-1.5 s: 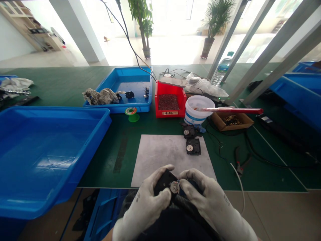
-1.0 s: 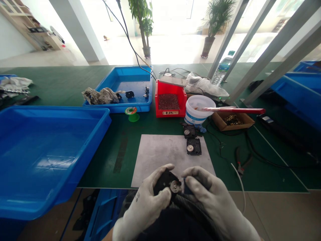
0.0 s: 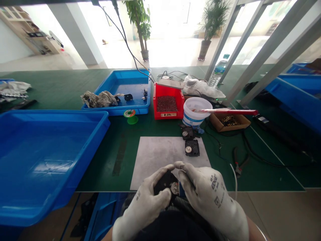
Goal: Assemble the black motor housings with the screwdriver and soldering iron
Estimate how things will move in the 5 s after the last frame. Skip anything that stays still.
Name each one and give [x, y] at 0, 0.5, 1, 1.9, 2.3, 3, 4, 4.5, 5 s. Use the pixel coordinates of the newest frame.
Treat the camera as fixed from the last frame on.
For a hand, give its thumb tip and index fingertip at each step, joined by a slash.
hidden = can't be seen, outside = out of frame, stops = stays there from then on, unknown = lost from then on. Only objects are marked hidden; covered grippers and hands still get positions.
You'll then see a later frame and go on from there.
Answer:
black motor housing: [167, 185] [167, 176] [168, 153] [165, 154] [165, 153] [165, 151] [163, 155] stops
black cover plate with silver motor: [174, 188] [174, 179] [173, 154] [170, 155] [170, 155] [171, 152] hidden hidden hidden
small blue screwdriver: [181, 188] [181, 182] [179, 156] [175, 156] [175, 157] [179, 152] [214, 135] stops
left hand: [166, 192]/[175, 165] [168, 182]/[176, 158] [168, 157]/[176, 142] [166, 157]/[172, 143] [166, 157]/[173, 143] [168, 154]/[171, 140] [160, 142]/[172, 163] [172, 157]/[177, 156] [171, 154]/[174, 154]
right hand: [181, 170]/[176, 167] [181, 162]/[176, 159] [180, 142]/[178, 139] [176, 142]/[174, 140] [177, 143]/[175, 142] [183, 137]/[181, 134] [161, 153]/[172, 159] [164, 157]/[172, 160] [161, 157]/[171, 160]

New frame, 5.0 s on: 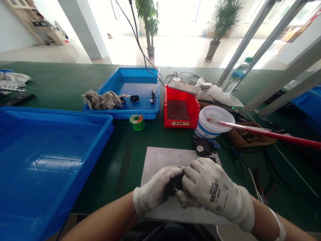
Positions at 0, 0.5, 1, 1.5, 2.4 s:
black motor housing: [177, 182] [179, 182] [173, 165] [165, 160] [182, 167]
black cover plate with silver motor: hidden hidden [186, 150] [183, 158] hidden
left hand: [188, 180]/[191, 179] [173, 157]/[195, 175] [173, 155]/[175, 150] [158, 148]/[166, 143] [180, 164]/[178, 160]
right hand: [177, 184]/[188, 187] [182, 185]/[189, 186] [188, 145]/[192, 154] [186, 144]/[191, 151] [189, 158]/[185, 165]

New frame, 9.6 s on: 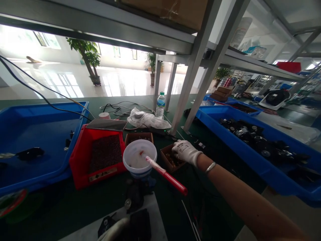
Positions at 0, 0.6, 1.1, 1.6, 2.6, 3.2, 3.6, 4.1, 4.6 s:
right hand: [173, 156]/[173, 152] [185, 159]/[184, 159] [140, 240]/[136, 240] outside [177, 153]/[178, 148] [160, 224]/[155, 221] outside outside/[139, 210] outside/[140, 210]

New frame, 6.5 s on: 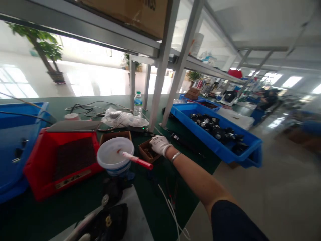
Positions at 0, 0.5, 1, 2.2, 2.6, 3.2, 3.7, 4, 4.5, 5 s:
black motor housing: hidden hidden hidden outside outside outside [97, 234] [97, 234] [90, 237] [87, 236]
small brass gear: hidden hidden hidden hidden hidden [87, 234] [99, 220] [98, 221] [99, 219] [92, 222]
right hand: [150, 149]/[150, 144] [153, 141]/[155, 138] [160, 144]/[162, 144] [101, 225]/[100, 221] [102, 225]/[101, 223] [106, 225]/[100, 214] [107, 219]/[104, 202] [106, 218]/[105, 202] [104, 218]/[103, 209] [115, 200]/[124, 185]

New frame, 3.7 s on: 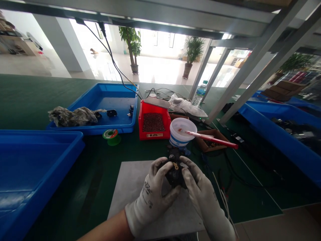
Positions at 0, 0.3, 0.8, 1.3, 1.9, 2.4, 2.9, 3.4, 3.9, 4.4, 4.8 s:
black motor housing: [175, 172] [174, 172] [172, 171] [171, 169] [161, 157] [159, 161] [160, 162] [159, 160] [156, 154] [146, 151] [146, 157]
black cover plate with silver motor: [154, 169] [154, 169] [154, 169] [154, 169] [154, 169] [154, 169] [154, 169] [154, 169] [154, 169] [154, 169] [157, 177]
long red-handled brush: [208, 138] [208, 138] [208, 138] [208, 138] [204, 124] [218, 176] [229, 175] [234, 174] [243, 155] [211, 133] [211, 133]
small brass gear: [176, 165] [175, 166] [176, 165] [174, 163] [163, 151] hidden hidden hidden hidden hidden hidden
left hand: [172, 183]/[173, 165] [172, 182]/[172, 166] [174, 182]/[174, 179] [171, 178]/[172, 177] [164, 164]/[149, 143] [165, 164]/[151, 143] [166, 165]/[155, 146] [165, 164]/[153, 147] [161, 161]/[146, 142] [154, 155]/[136, 135] [148, 158]/[133, 145]
right hand: [184, 167]/[178, 157] [183, 166]/[178, 157] [185, 164]/[177, 161] [190, 158]/[189, 154] [193, 122]/[193, 125] [217, 170]/[210, 170] [214, 160]/[208, 165] [227, 155]/[215, 164] [239, 138]/[225, 145] [197, 154]/[195, 155] [170, 172]/[162, 157]

